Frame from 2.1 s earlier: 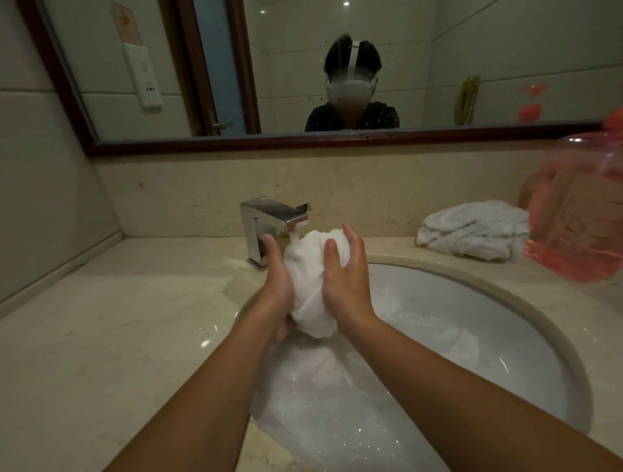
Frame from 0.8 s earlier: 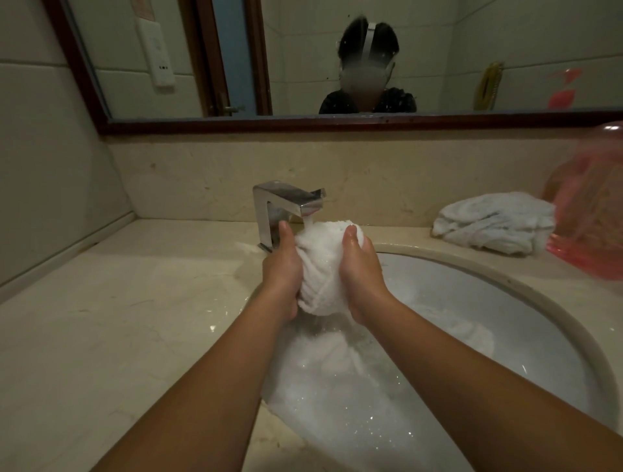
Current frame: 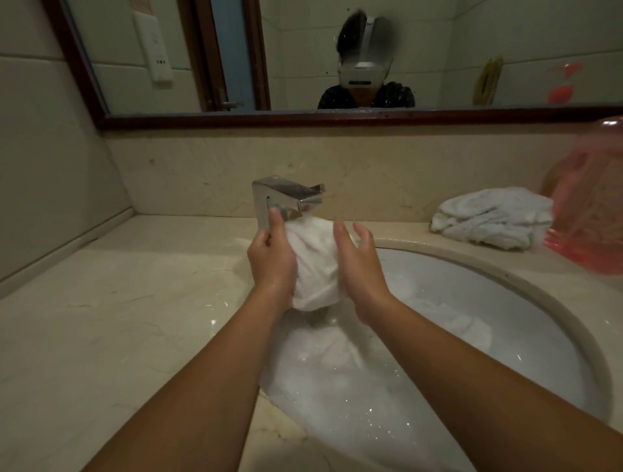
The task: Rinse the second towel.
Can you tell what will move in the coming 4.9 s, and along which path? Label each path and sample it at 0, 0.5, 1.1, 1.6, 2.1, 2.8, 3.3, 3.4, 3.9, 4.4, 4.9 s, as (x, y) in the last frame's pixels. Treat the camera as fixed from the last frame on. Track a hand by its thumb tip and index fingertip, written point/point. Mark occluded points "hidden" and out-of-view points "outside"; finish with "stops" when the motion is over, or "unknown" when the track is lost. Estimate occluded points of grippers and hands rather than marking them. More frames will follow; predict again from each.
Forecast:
white towel with black marking: (314, 263) (343, 244) (328, 289) (335, 275) (335, 302) (332, 271) (321, 269) (319, 266) (325, 278) (317, 274) (326, 263)
left hand: (272, 207)/(295, 231) (299, 206)/(317, 224) (264, 217)/(299, 238) (279, 212)/(309, 228) (290, 212)/(312, 226) (315, 211)/(321, 226) (295, 219)/(303, 229) (280, 218)/(288, 224) (298, 226)/(308, 233) (286, 208)/(297, 232) (261, 212)/(308, 233)
right hand: (335, 218)/(349, 221) (371, 223)/(340, 225) (339, 227)/(315, 260) (351, 225)/(341, 233) (323, 247)/(320, 246) (336, 220)/(340, 218) (331, 217)/(327, 224) (337, 215)/(333, 225) (333, 215)/(338, 228) (313, 235)/(327, 246) (332, 248)/(354, 213)

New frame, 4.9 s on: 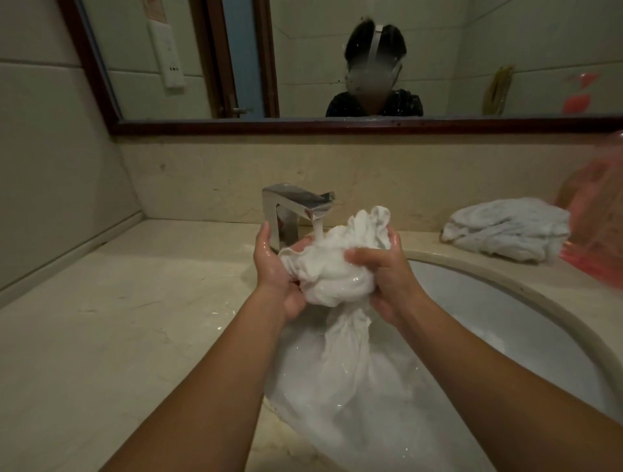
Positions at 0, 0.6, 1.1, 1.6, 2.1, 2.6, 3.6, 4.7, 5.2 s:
white towel with black marking: (336, 272) (336, 277) (329, 271) (342, 273) (334, 277) (348, 267) (341, 269) (338, 272) (338, 275)
left hand: (271, 220)/(317, 241) (305, 217)/(333, 243) (297, 218)/(312, 229) (310, 213)/(326, 236) (294, 222)/(312, 227) (291, 224)/(335, 247) (287, 209)/(304, 231) (288, 216)/(308, 235) (293, 214)/(315, 238)
right hand: (342, 257)/(364, 221) (341, 232)/(338, 232) (335, 228)/(334, 249) (350, 240)/(338, 244) (344, 228)/(329, 258) (357, 245)/(350, 247) (356, 243)/(343, 253) (354, 243)/(344, 248) (351, 239)/(338, 246)

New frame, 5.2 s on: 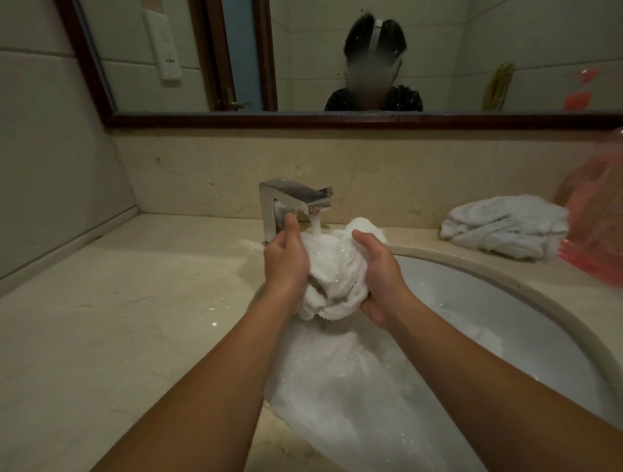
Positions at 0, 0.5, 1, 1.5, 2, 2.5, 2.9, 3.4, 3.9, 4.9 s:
white towel with black marking: (335, 271) (334, 275) (334, 276) (332, 279) (332, 279) (325, 276) (320, 274) (345, 288) (361, 276) (389, 295)
left hand: (291, 209)/(312, 234) (289, 210)/(314, 240) (287, 211)/(313, 243) (287, 216)/(312, 241) (286, 215)/(309, 242) (270, 215)/(302, 240) (251, 219)/(292, 237) (301, 216)/(321, 251) (330, 217)/(344, 269) (375, 216)/(394, 250)
right hand: (349, 235)/(335, 242) (347, 237)/(338, 243) (346, 237)/(339, 245) (344, 238)/(342, 244) (340, 241)/(346, 238) (338, 230)/(349, 240) (336, 228)/(356, 240) (384, 209)/(362, 227) (394, 189)/(359, 208) (399, 225)/(386, 241)

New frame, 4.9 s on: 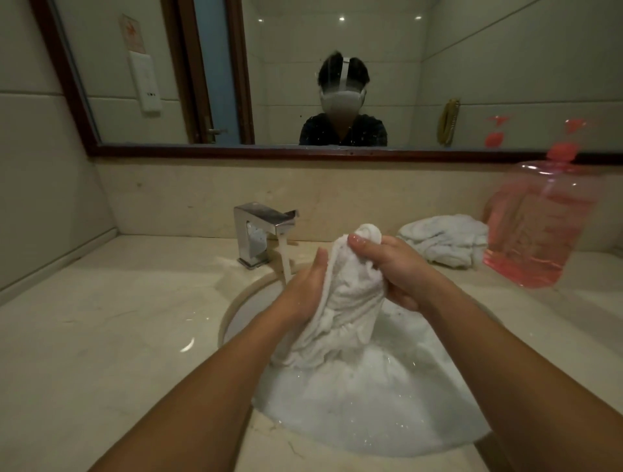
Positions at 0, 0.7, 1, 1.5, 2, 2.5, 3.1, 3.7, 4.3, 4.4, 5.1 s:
white towel with black marking: (343, 300) (366, 240) (355, 205) (354, 188) (347, 189) (370, 244) (362, 255) (375, 288) (382, 274) (382, 261) (367, 197)
left hand: (327, 235)/(349, 262) (324, 133)/(333, 186) (314, 108)/(354, 138) (330, 81)/(366, 120) (329, 63)/(365, 110) (334, 117)/(328, 152) (301, 176)/(312, 200) (334, 215)/(335, 233) (320, 216)/(323, 240) (312, 186)/(315, 208) (309, 101)/(296, 108)
right hand: (348, 242)/(340, 255) (395, 179)/(402, 192) (390, 196)/(373, 254) (359, 192)/(349, 244) (369, 171)/(352, 222) (397, 212)/(401, 216) (426, 255)/(413, 250) (447, 286)/(432, 290) (431, 229)/(432, 229) (431, 214)/(439, 214) (431, 184)/(448, 187)

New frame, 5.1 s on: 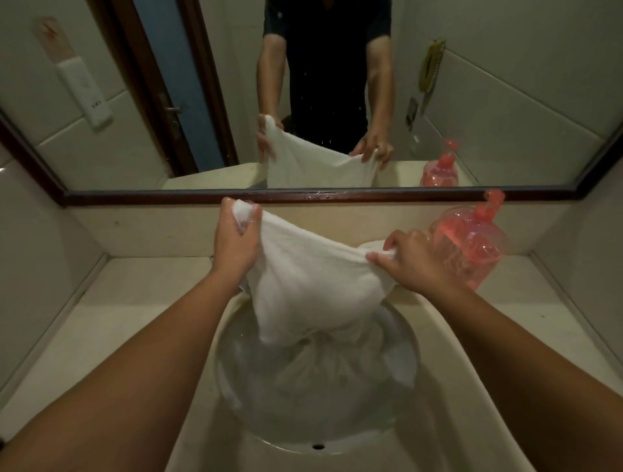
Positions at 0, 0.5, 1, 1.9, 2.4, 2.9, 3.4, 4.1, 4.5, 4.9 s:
white towel with black marking: (313, 282) (321, 280) (330, 242) (312, 278) (291, 309) (301, 341) (270, 328) (270, 323) (268, 318) (267, 316)
left hand: (259, 204)/(249, 204) (273, 176)/(262, 206) (278, 178)/(305, 191) (310, 237)/(317, 247) (294, 260)/(281, 281) (266, 296)/(278, 294) (228, 290)/(249, 304) (234, 290)/(245, 291) (235, 287)/(249, 292) (230, 287)/(252, 290)
right hand: (368, 257)/(384, 251) (343, 217)/(348, 240) (335, 196)/(318, 202) (326, 241)/(308, 260) (286, 323)/(288, 295) (286, 303)/(281, 308) (271, 292)/(266, 306) (276, 292)/(276, 290) stops

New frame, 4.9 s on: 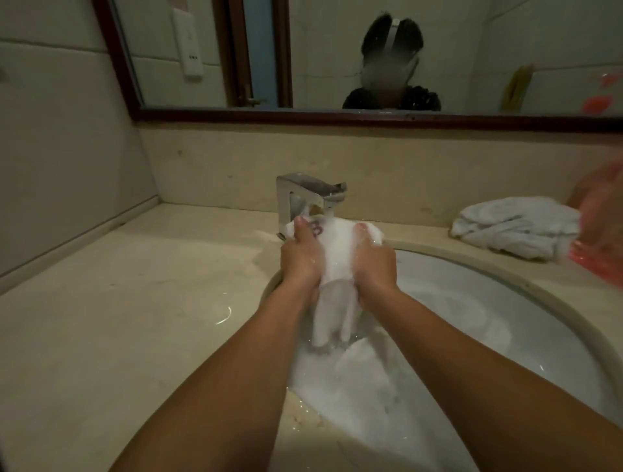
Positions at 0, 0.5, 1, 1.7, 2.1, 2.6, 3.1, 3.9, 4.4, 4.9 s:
white towel with black marking: (336, 271) (336, 277) (359, 264) (345, 260) (339, 258) (342, 256) (338, 256) (338, 262) stops
left hand: (296, 217)/(320, 235) (294, 212)/(328, 238) (315, 222)/(306, 236) (289, 203)/(317, 237) (300, 195)/(308, 220) (326, 199)/(297, 227) (313, 205)/(316, 224) (304, 208)/(309, 222) (291, 209)/(314, 231) (305, 207)/(311, 227)
right hand: (359, 221)/(350, 235) (341, 208)/(325, 238) (377, 240)/(373, 248) (365, 224)/(340, 239) (361, 230)/(349, 236) (360, 219)/(350, 224) (360, 227)/(353, 231) (364, 210)/(355, 228) (342, 225)/(341, 248) (353, 219)/(342, 239)

